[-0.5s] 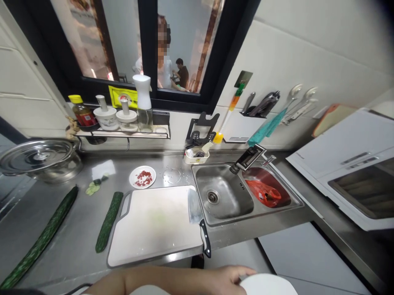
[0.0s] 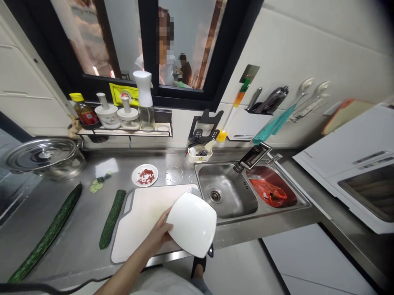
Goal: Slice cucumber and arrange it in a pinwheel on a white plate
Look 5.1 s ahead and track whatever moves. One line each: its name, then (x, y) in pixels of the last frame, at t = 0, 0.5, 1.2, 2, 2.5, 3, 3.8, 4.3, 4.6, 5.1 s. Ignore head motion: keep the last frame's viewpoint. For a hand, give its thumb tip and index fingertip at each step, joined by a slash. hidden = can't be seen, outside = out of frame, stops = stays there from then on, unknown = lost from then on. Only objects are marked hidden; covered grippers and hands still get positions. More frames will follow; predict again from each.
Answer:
white square plate: (191, 224) (175, 205) (177, 182) (176, 175) stops
short cut cucumber: (112, 219) (112, 219) (112, 219) (112, 219) (112, 219) (112, 219) (112, 219) (112, 219) (115, 209) (114, 211)
black-handled cleaver: (211, 250) (211, 250) (211, 250) (211, 250) (211, 250) (211, 250) (211, 250) (211, 250) (211, 250) (199, 207)
left hand: (174, 224)/(176, 207) (162, 213)/(157, 199) (167, 188)/(162, 180) (167, 184)/(163, 180) (167, 183)/(164, 178) (165, 186)/(166, 181) (163, 185)/(163, 181) (149, 189)/(147, 183) (121, 197)/(119, 194) (120, 207)/(114, 203)

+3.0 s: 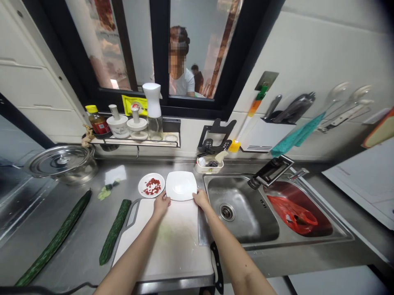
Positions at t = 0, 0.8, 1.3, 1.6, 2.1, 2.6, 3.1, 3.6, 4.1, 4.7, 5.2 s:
short cut cucumber: (115, 231) (115, 231) (115, 231) (117, 220) (116, 222) (131, 222) (144, 233) (140, 237) stops
black-handled cleaver: (207, 239) (207, 239) (207, 239) (207, 239) (207, 235) (207, 232) (204, 229) (181, 225) (172, 224) (167, 223) (167, 224)
left hand: (170, 199)/(171, 193) (168, 198)/(169, 193) (153, 202)/(152, 194) (125, 208)/(123, 204) (123, 219)/(118, 214) (133, 223)/(134, 212) (146, 236)/(152, 223) (154, 235)/(158, 222) (156, 229)/(161, 218) stops
right hand: (193, 193)/(193, 192) (193, 193)/(195, 190) (200, 198)/(201, 197) (209, 228)/(213, 228) (211, 241)/(216, 243) (211, 237)/(215, 238) (210, 234)/(211, 231) (185, 233)/(183, 231) (178, 233)/(177, 235) (175, 233)/(174, 235) (176, 238)/(174, 237)

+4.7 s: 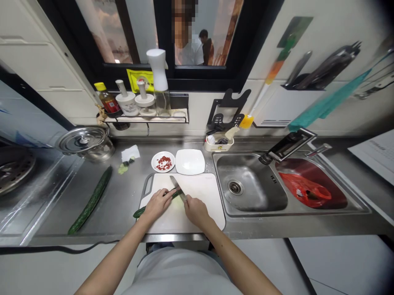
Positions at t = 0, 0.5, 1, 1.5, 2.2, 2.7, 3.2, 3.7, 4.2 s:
black-handled cleaver: (180, 192) (180, 193) (184, 199) (182, 197) (182, 200) (180, 196) stops
right hand: (188, 200)/(187, 202) (188, 204)/(187, 204) (193, 211)/(191, 211) (190, 208)/(187, 207) (190, 209)/(188, 208) (189, 206)/(186, 205) (188, 206)/(185, 205) (188, 207)/(186, 206) (187, 205)/(183, 204)

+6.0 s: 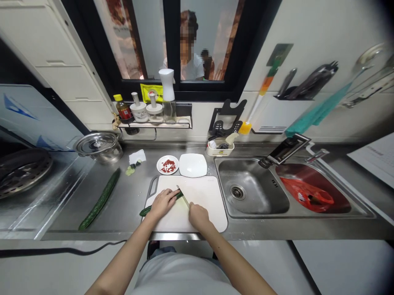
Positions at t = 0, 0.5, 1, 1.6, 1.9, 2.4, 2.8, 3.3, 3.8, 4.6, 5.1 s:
black-handled cleaver: (185, 199) (191, 201) (194, 200) (194, 204) (194, 204) (198, 202) (198, 202) (196, 198) (185, 196) (187, 201) (185, 197)
round cucumber slice: hidden hidden (186, 191) (184, 189) (182, 186) (164, 182) stops
left hand: (175, 197)/(179, 191) (175, 197)/(177, 188) (178, 191)/(177, 182) (180, 189)/(179, 179) (177, 185)/(176, 177) (161, 181)/(160, 175) (160, 181)/(161, 176) (169, 188)/(171, 186) (177, 195)/(180, 192) stops
right hand: (194, 209)/(190, 208) (199, 211)/(197, 211) (203, 211)/(202, 199) (202, 212)/(201, 201) (203, 213)/(202, 202) (208, 212)/(206, 203) (207, 212)/(206, 204) (202, 207)/(202, 207) (192, 205)/(191, 205) (197, 213)/(194, 212) (193, 208)/(191, 208)

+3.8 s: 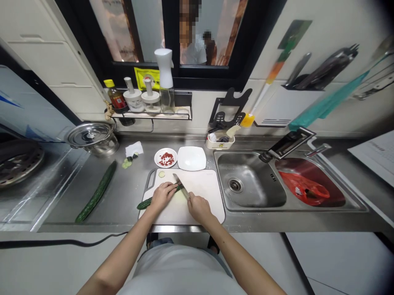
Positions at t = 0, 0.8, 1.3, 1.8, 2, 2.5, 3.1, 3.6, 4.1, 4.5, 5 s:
right hand: (190, 199)/(190, 198) (195, 207)/(193, 206) (192, 202)/(189, 202) (191, 200)/(188, 200) (191, 202)/(189, 202) (190, 201)/(187, 201) (189, 200)/(186, 200) (190, 202)/(187, 201) (189, 201)/(186, 199) (192, 204)/(190, 203) (189, 196)/(185, 195)

